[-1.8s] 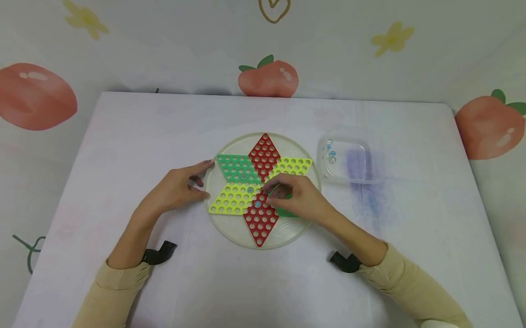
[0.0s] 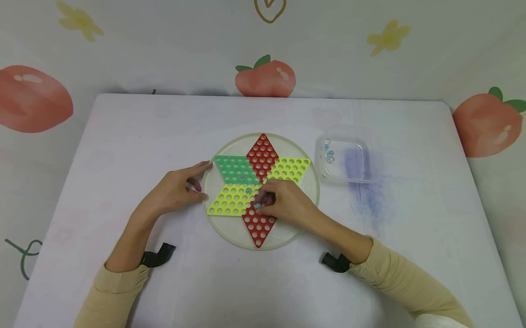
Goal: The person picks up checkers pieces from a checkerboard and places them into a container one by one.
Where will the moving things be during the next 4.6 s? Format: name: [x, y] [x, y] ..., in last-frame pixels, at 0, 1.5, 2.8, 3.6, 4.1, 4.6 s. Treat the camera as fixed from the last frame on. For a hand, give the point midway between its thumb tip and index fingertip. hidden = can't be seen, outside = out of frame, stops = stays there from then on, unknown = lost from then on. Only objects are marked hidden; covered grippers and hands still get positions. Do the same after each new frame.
blue glass marble: [257, 206] [272, 185] [327, 157] [343, 146] [339, 146] [337, 146]
right hand: [253, 210] [269, 190] [324, 159] [339, 148] [337, 148] [335, 148]

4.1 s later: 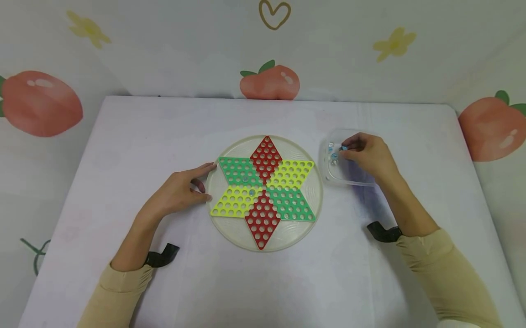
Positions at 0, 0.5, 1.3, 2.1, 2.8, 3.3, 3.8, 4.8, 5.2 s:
right hand: [341, 150] [339, 150] [334, 153] [340, 146] [324, 156] [296, 170] [273, 180] [253, 192] [250, 192]

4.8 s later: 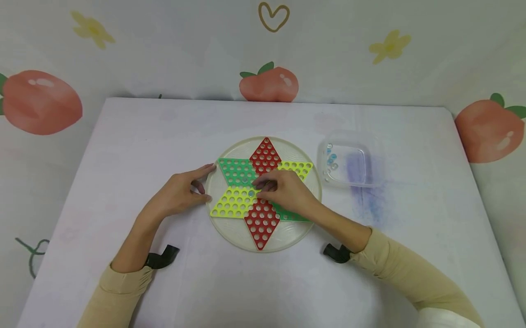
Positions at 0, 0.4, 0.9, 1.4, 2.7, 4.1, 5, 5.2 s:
blue glass marble: [251, 193] [251, 193] [252, 193] [253, 192] [270, 174] [332, 149] [347, 146] [347, 147]
right hand: [252, 192] [249, 193] [248, 195] [250, 195] [268, 176] [330, 151] [347, 148] [346, 149]

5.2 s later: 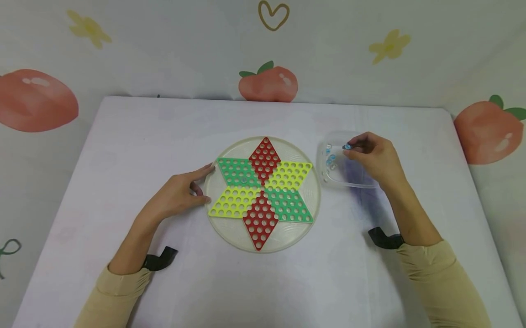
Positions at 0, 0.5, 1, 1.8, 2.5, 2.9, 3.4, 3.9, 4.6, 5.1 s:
blue glass marble: [347, 147] [340, 148] [335, 150] [332, 153] hidden hidden hidden hidden hidden hidden
right hand: [346, 149] [339, 149] [333, 152] [331, 154] [332, 152] [335, 148] [340, 146] [332, 148] [315, 151] [290, 162]

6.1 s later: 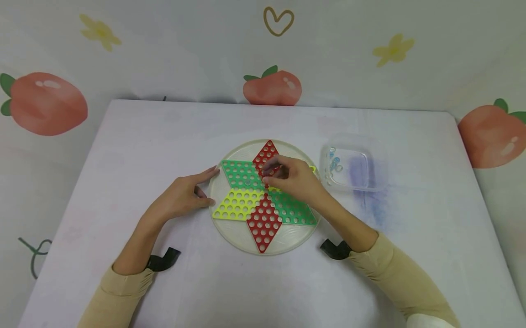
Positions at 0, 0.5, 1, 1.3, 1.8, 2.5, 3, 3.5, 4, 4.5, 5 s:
blue glass marble: [248, 185] [248, 185] [248, 185] [248, 185] [252, 177] [267, 168] [278, 157] [289, 154] [308, 151] [321, 150] [338, 149]
right hand: [261, 176] [251, 181] [248, 181] [246, 183] [247, 180] [265, 168] [274, 159] [286, 155] [305, 150] [319, 151] [336, 150]

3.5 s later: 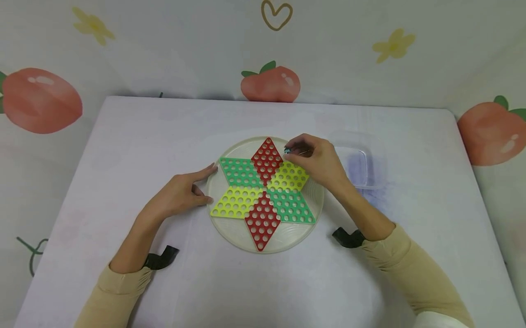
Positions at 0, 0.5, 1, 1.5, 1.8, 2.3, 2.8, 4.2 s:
blue glass marble: [287, 151] [307, 148] [320, 147] [337, 147] [342, 147] [341, 153] [338, 153] hidden
right hand: [284, 153] [304, 148] [318, 148] [335, 147] [340, 147] [341, 154] stops

